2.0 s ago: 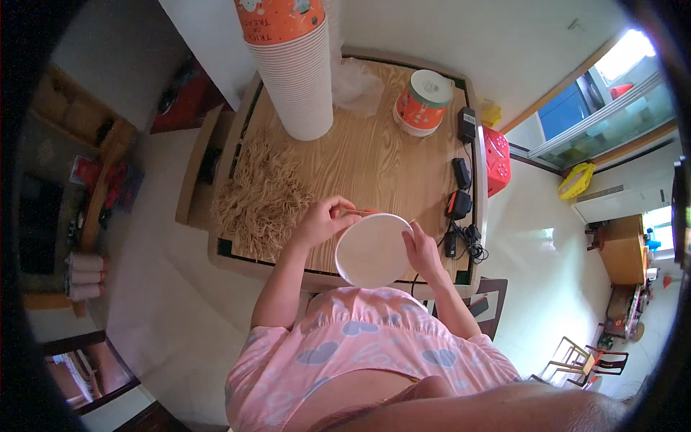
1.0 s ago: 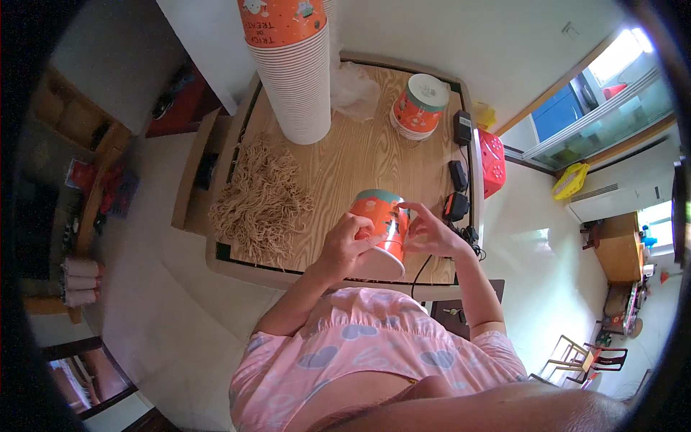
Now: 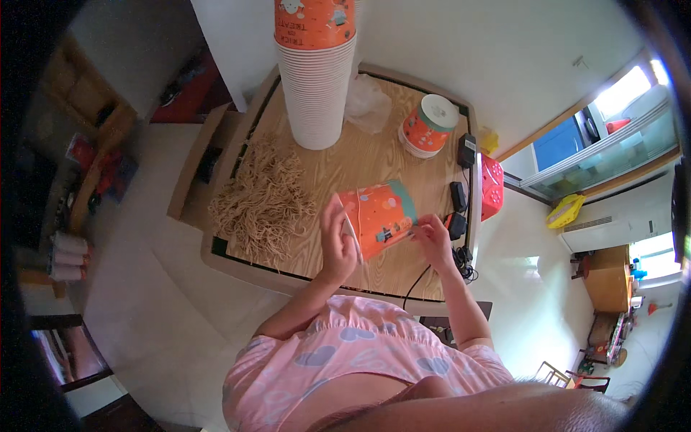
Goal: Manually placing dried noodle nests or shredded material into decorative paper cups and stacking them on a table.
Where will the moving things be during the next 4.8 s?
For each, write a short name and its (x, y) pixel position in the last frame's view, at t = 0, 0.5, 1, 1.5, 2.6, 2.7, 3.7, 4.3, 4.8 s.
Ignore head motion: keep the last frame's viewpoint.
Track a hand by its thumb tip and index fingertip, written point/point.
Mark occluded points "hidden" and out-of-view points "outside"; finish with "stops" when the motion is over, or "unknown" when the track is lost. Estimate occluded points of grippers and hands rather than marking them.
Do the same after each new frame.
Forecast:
orange Halloween paper cup with string handle: (377, 218) (400, 195) (388, 205) (392, 192) (440, 168) (445, 164) (449, 112) (439, 124) (435, 125)
left hand: (350, 228)/(349, 205) (365, 230)/(366, 228) (384, 236)/(387, 234) (413, 250)/(409, 221) (385, 222)/(387, 218) (386, 220)/(386, 215) (410, 174)/(412, 162) (409, 168)/(411, 148) (406, 162)/(399, 145)
right hand: (412, 232)/(415, 225) (428, 235)/(433, 231) (419, 234)/(418, 225) (407, 236)/(409, 226) (472, 192)/(478, 183) (477, 186)/(483, 178) (480, 121)/(480, 109) (469, 127)/(467, 116) (468, 129)/(464, 118)

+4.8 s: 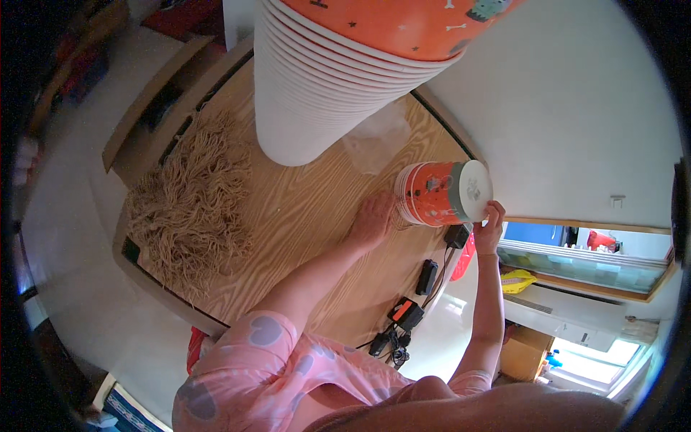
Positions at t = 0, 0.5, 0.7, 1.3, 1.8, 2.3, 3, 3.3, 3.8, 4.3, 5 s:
left hand: (393, 220)/(395, 196) (408, 212)/(407, 185) (407, 208)/(409, 183) (407, 208)/(404, 183) (408, 208)/(405, 183) (408, 208)/(406, 184) (401, 222)/(405, 211) (400, 218)/(411, 209) stops
right hand: (482, 219)/(488, 209) (484, 221)/(490, 210) (484, 221)/(491, 209) (481, 222)/(488, 210) (482, 223)/(488, 208) (472, 232)/(474, 220) (459, 214)/(464, 207) (465, 213)/(466, 207) (468, 217)/(468, 210) (468, 215)/(468, 209) (423, 235)/(423, 227)

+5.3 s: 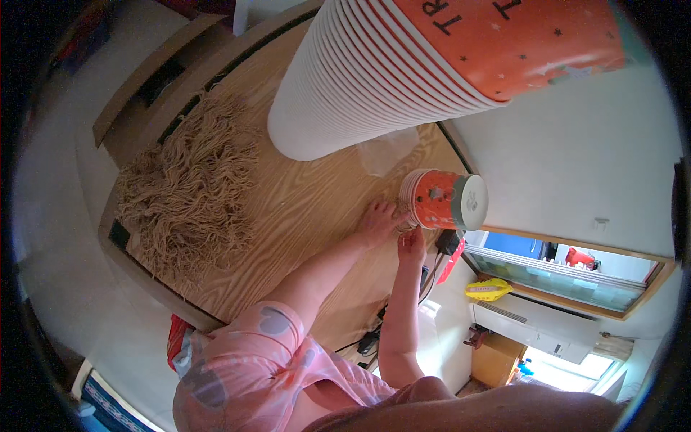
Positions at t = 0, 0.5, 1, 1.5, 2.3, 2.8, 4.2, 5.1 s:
right hand: (419, 228)/(416, 225) (417, 219)/(413, 223) (420, 221)/(417, 223) (418, 216)/(416, 216) (420, 220)/(418, 216) (423, 224)/(420, 222) (423, 219)/(418, 214) (480, 225)/(486, 216)

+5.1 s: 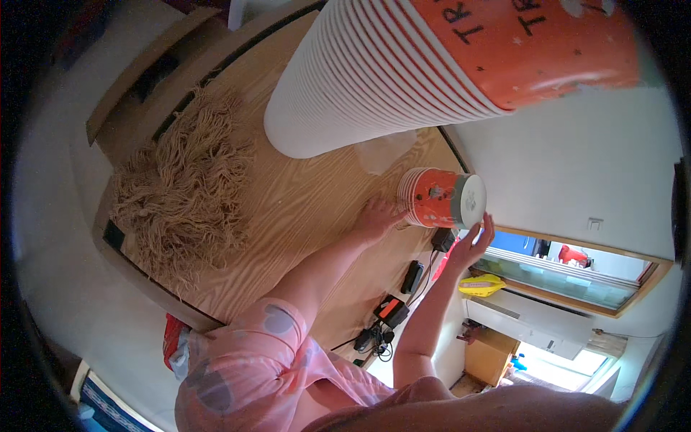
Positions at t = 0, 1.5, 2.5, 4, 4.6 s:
orange Halloween paper cup: (534, 44) (534, 44) (485, 2) (377, 371) outside
left hand: (392, 220)/(408, 211) (291, 252)/(298, 244) outside (281, 125)/(333, 108) (282, 330)/(303, 322)
right hand: (477, 224)/(483, 216) (462, 184)/(462, 176) (485, 88)/(479, 94) (496, 356)/(493, 363) (377, 395)/(368, 384)

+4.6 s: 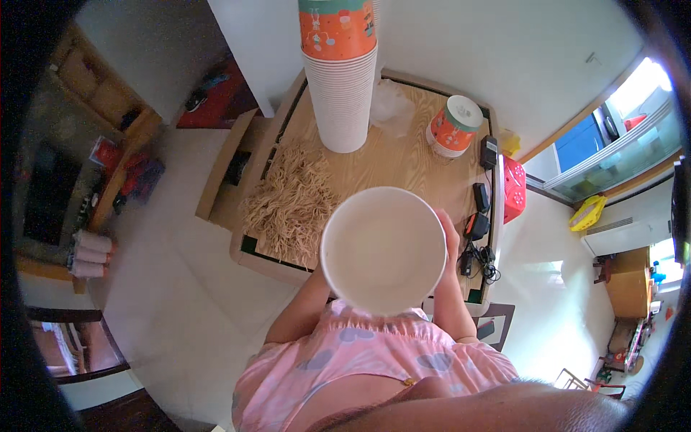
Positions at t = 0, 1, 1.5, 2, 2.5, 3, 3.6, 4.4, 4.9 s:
orange Halloween paper cup: (383, 253) (403, 225) stops
piece of tan string: hidden hidden hidden (252, 195) (279, 183) (386, 249) (383, 250) (384, 250) (396, 263)
left hand: (360, 215)/(377, 215) (310, 257)/(308, 256) (294, 267)/(289, 270) (234, 189)/(231, 189) (244, 141)/(245, 142) (377, 237)/(378, 242) (382, 250)/(381, 243) (378, 252)/(380, 241) (389, 263)/(389, 262)
right hand: (434, 227)/(423, 221) (430, 227)/(437, 213) (457, 231)/(462, 217) (448, 229)/(450, 219) (441, 238)/(438, 236) (399, 252)/(400, 240) (385, 264)/(385, 256) (388, 265)/(388, 257) (406, 265)/(406, 260)

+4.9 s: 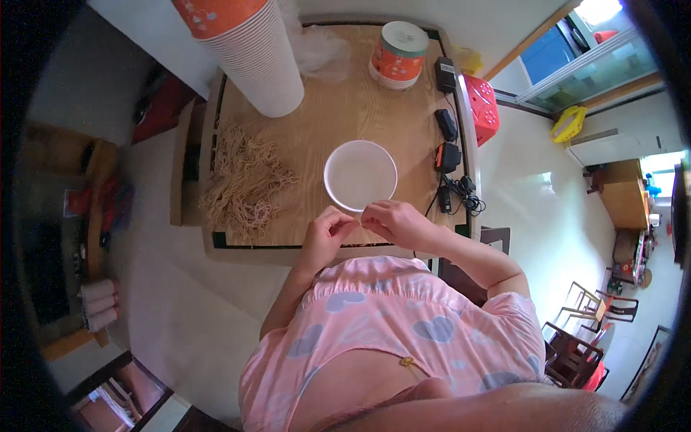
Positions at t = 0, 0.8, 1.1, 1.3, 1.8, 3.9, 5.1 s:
orange Halloween paper cup: (361, 176) (361, 176) (361, 176) (361, 176) (361, 176) (343, 215) (342, 216)
piece of tan string: (358, 224) (361, 216) (360, 218) (363, 201) (360, 198) (349, 187) (350, 180)
left hand: (353, 224)/(352, 223) (359, 218)/(358, 214) (357, 203)/(359, 199) (358, 201)/(360, 198) (360, 202)/(361, 199) (347, 185)/(347, 188) (345, 185)/(345, 190)
right hand: (369, 225)/(369, 220) (370, 220)/(371, 214) (366, 201)/(365, 189) (372, 201)/(368, 190) (366, 196)/(371, 197) (365, 191)/(358, 181) (353, 178)/(348, 181)

